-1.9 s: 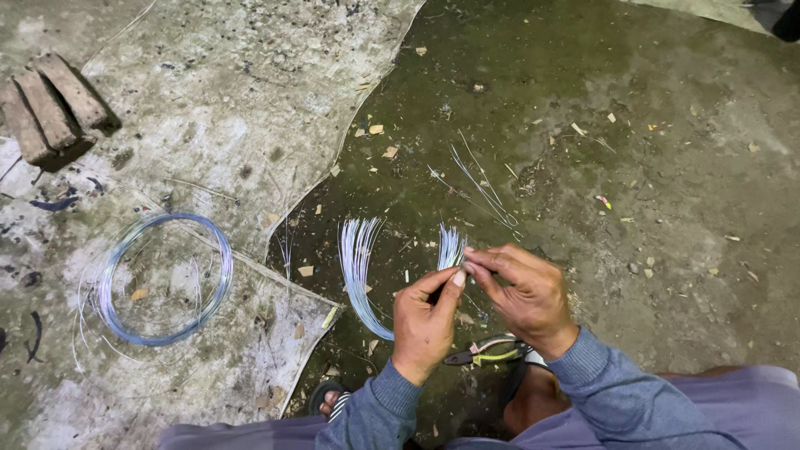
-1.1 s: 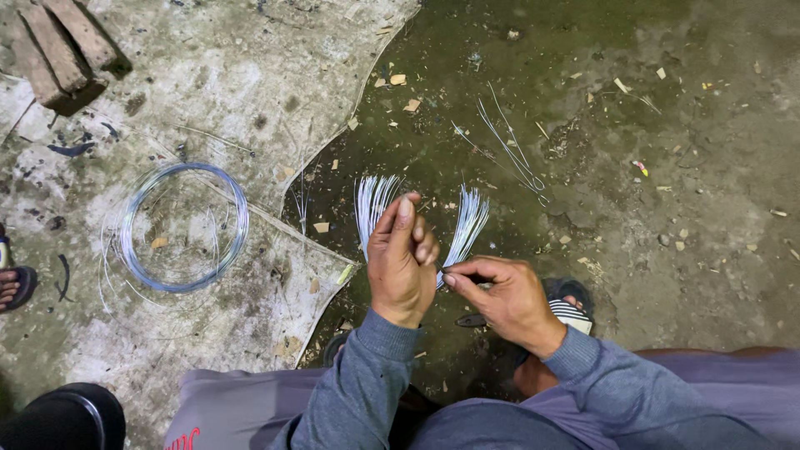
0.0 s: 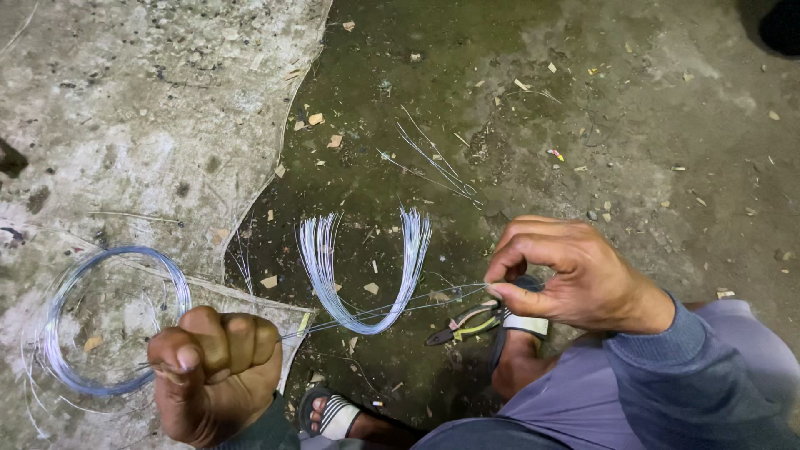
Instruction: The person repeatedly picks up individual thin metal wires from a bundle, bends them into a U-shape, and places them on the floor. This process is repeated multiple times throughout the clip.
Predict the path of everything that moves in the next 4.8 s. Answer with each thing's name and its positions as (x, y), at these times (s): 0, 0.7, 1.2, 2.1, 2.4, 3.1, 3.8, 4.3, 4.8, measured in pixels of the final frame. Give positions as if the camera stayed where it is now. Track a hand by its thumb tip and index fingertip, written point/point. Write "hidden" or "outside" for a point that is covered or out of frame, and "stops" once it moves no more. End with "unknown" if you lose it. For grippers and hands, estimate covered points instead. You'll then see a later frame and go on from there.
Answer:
thin metal wire: (335, 323) (369, 255) (392, 246) (385, 254) (387, 256) (367, 237) (379, 248) (353, 254) (372, 230)
left hand: (170, 372)/(194, 364) (290, 265)/(265, 232) (431, 270)/(418, 255) (423, 274)/(426, 269) (426, 279)/(426, 280) (420, 283)/(421, 299) (430, 290)/(432, 303) (430, 294)/(425, 296) (432, 292)/(430, 301)
right hand: (497, 294)/(499, 279) (474, 255)/(475, 254) (448, 266)/(448, 268) (448, 273)/(444, 281) (444, 277)/(444, 284) (434, 295)/(430, 276) (449, 299)/(443, 287) (455, 284)/(449, 292) (451, 290)/(447, 293)

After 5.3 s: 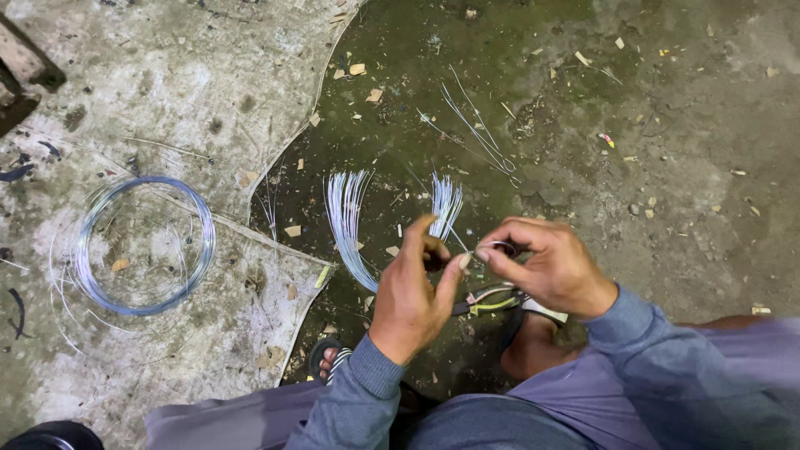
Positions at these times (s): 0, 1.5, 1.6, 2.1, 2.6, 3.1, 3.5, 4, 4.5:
thin metal wire: (448, 228) (555, 95) (518, 105) hidden hidden hidden hidden hidden hidden
thin metal wire: hidden hidden hidden hidden hidden hidden (448, 241) (531, 174) (529, 172)
left hand: (461, 261)/(448, 232) (393, 296)/(388, 279) (399, 302)/(400, 268) (393, 295)/(391, 297) (391, 290)/(393, 289) (396, 277)/(394, 277) (407, 267)/(403, 265) (360, 220)/(339, 204) (340, 219)/(323, 217)
right hand: (485, 256)/(486, 246) (604, 134)/(603, 137) (564, 143)/(561, 144) (522, 196)/(516, 177) (471, 241)/(466, 239) (464, 259)/(466, 260) (451, 245)/(450, 248) (533, 150)/(527, 137) (536, 185)/(527, 164)

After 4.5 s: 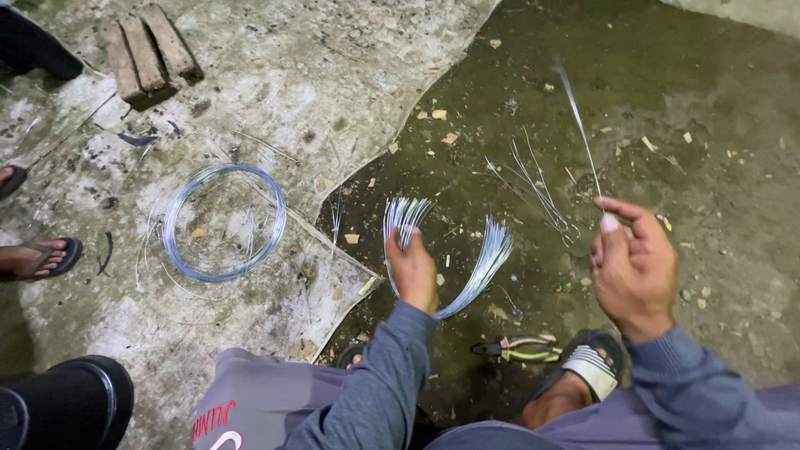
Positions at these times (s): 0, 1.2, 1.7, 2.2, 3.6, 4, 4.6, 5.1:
thin metal wire: (602, 210) (473, 363) (511, 232) (512, 243) (447, 263) (442, 268) (470, 220) (488, 267)
left hand: (414, 228)/(396, 226) (418, 204)/(429, 194) (494, 238)/(495, 229) (505, 254)/(505, 247) (318, 234)/(336, 233) (302, 244)/(318, 242) (381, 204)/(374, 183) (531, 272)/(519, 254)
right hand: (608, 222)/(601, 204) (491, 310)/(479, 302) (526, 242)/(529, 218) (522, 240)/(521, 224) (566, 290)/(576, 278) (579, 293)/(589, 285) (569, 264)/(568, 264) (536, 274)/(535, 274)

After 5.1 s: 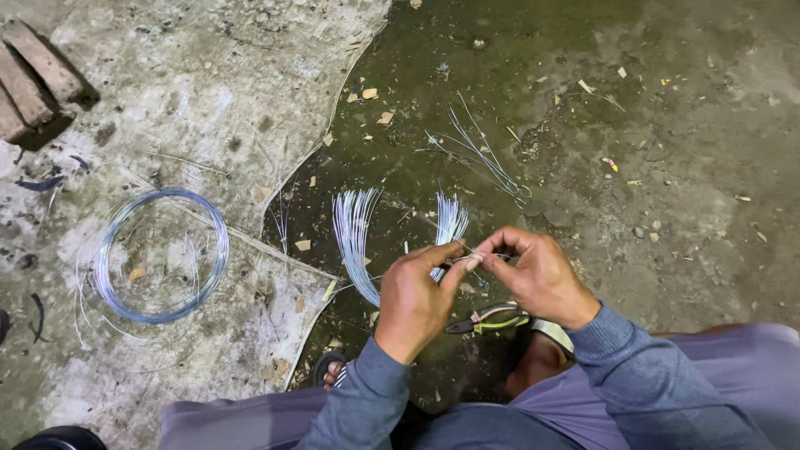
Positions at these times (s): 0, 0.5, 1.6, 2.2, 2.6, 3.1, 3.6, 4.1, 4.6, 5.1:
thin metal wire: (431, 260) (418, 230) (421, 204) (414, 240) (426, 185) (403, 233) (426, 203) (426, 205) (453, 269) (513, 214)
left hand: (472, 261)/(459, 243) (457, 258)/(460, 256) (461, 272)/(461, 287) (473, 282)/(467, 281) (471, 282)/(470, 301) (477, 290)/(472, 284) (480, 285)/(477, 288) (473, 273)/(466, 243) (464, 274)/(463, 259) (412, 259)/(415, 251)
right hand: (483, 257)/(482, 256) (477, 265)/(468, 267) (482, 287)/(478, 273) (495, 279)/(489, 287) (491, 297)/(486, 281) (500, 279)/(493, 286) (495, 283)/(491, 283) (492, 267)/(490, 264) (500, 251)/(506, 261) (621, 158)/(641, 172)

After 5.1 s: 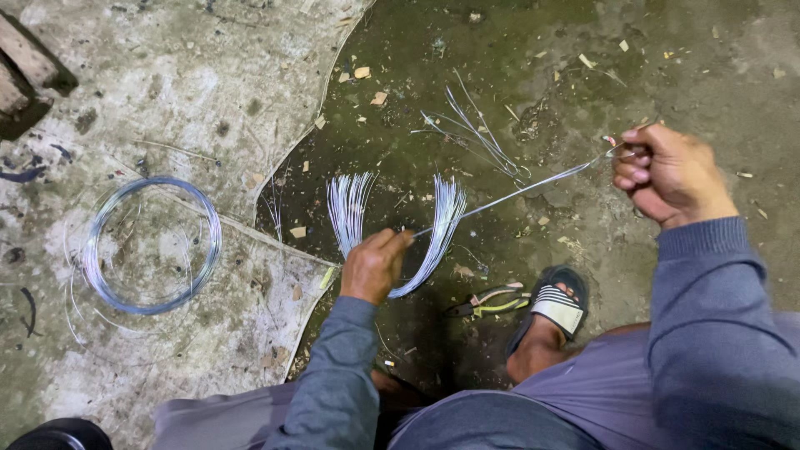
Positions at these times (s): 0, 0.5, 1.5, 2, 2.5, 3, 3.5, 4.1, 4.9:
thin metal wire: (512, 195) (570, 108) hidden hidden hidden hidden hidden hidden hidden
thin metal wire: hidden hidden hidden (453, 216) (502, 172) (528, 252) (420, 327) (419, 275) (439, 247)
left hand: (408, 243)/(411, 235) (386, 282)/(389, 266) (395, 288)/(396, 287) (409, 252)/(408, 241) (370, 213)/(369, 201) (299, 222)/(318, 195) (300, 224)/(309, 201) (395, 237)/(401, 223) (433, 256)/(436, 242)
right hand: (628, 133)/(650, 148) (587, 133)/(581, 136) (506, 225)/(507, 206) (454, 217)/(459, 216) (500, 162)/(496, 138) (537, 198)/(530, 171) (472, 266)/(456, 239) (435, 286)/(433, 263) (447, 250)/(444, 235)

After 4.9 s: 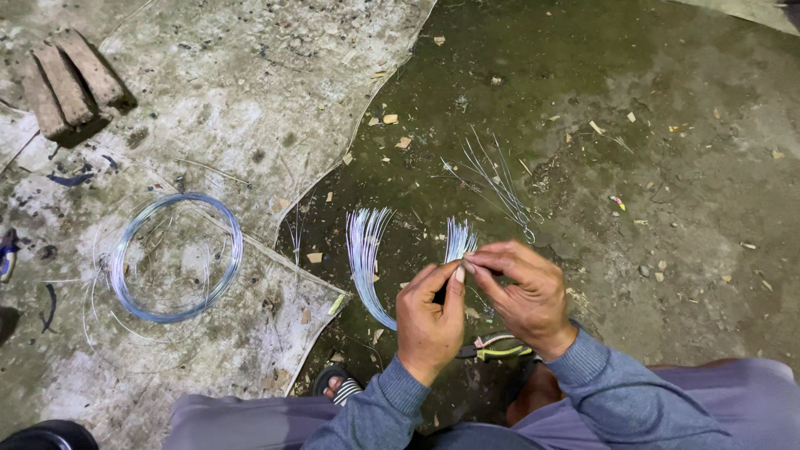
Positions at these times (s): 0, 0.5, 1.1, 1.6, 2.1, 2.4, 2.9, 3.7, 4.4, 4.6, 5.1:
thin metal wire: (465, 265) (423, 307) (410, 287) (402, 294) (403, 288) (443, 222) (437, 246) (426, 248) (433, 227) (434, 233) (407, 257)
left hand: (460, 273)/(462, 261) (387, 241)/(402, 232) (340, 249)/(354, 239) (241, 279)/(260, 276) (250, 275)/(266, 272) (355, 244)/(325, 225) (482, 286)/(475, 273) (468, 281)/(471, 279) (470, 296)/(466, 305) (476, 298)/(478, 316) (481, 300)/(475, 300)
right hand: (472, 268)/(471, 254) (435, 321)/(432, 295) (474, 308)/(479, 299) (536, 308)/(545, 296) (537, 300)/(542, 292) (530, 261)/(528, 258) (492, 287)/(491, 287) (487, 288)/(484, 297) (489, 306)/(487, 295) (496, 322)/(493, 306) (501, 303)/(493, 312)

